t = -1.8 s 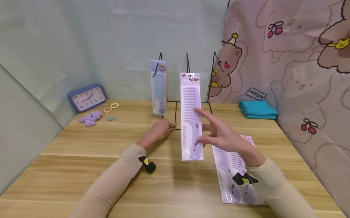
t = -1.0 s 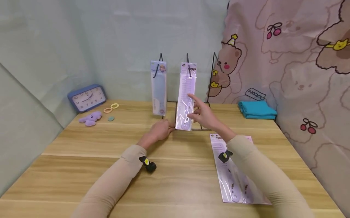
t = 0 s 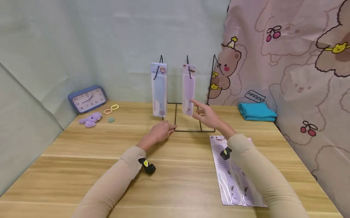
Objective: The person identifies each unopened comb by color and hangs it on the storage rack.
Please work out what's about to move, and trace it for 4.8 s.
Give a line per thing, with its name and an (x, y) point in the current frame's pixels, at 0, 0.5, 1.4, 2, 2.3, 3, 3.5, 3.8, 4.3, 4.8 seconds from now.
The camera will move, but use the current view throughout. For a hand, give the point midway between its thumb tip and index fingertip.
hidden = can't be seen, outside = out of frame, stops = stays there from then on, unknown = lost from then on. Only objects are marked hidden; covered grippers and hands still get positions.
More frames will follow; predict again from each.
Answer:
packaged purple comb: (225, 169) (225, 169) (225, 169) (224, 166) (224, 164) (224, 164) (221, 163) (218, 162) (209, 142) (198, 117)
right hand: (187, 107) (198, 109) (215, 149) (214, 148) (213, 145) (211, 149) (209, 149) (208, 146) (203, 127) (196, 114)

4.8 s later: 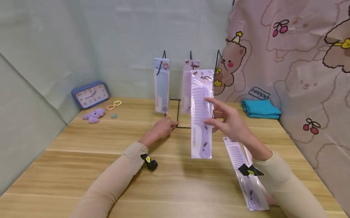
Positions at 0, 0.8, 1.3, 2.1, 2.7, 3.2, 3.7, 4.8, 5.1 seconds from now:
packaged purple comb: (202, 114) (195, 107) (192, 95) (189, 88) stops
packaged purple comb: (245, 173) (245, 173) (245, 173) (245, 173) (245, 173) (245, 173) (245, 173) (241, 169) (234, 158)
right hand: (199, 111) (191, 102) (189, 92) (189, 102) (199, 111) (217, 137) (230, 147) (226, 143) (225, 135)

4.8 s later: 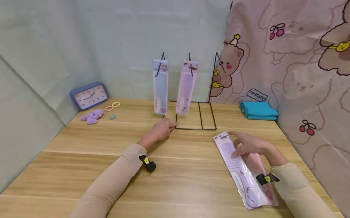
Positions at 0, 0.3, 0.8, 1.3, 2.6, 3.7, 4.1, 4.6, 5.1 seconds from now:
packaged purple comb: (240, 170) (232, 159) (226, 146) (203, 115) (190, 96) (188, 91) stops
right hand: (224, 144) (223, 136) (221, 129) (198, 110) (188, 94) (188, 96) (193, 105) (220, 135) (239, 147)

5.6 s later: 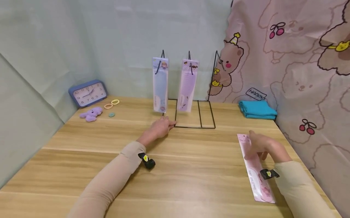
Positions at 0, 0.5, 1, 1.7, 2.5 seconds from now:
packaged pink comb: (255, 167) (248, 156) (231, 121) (218, 105) (218, 104)
right hand: (243, 145) (240, 136) (234, 112) (219, 96) (220, 95)

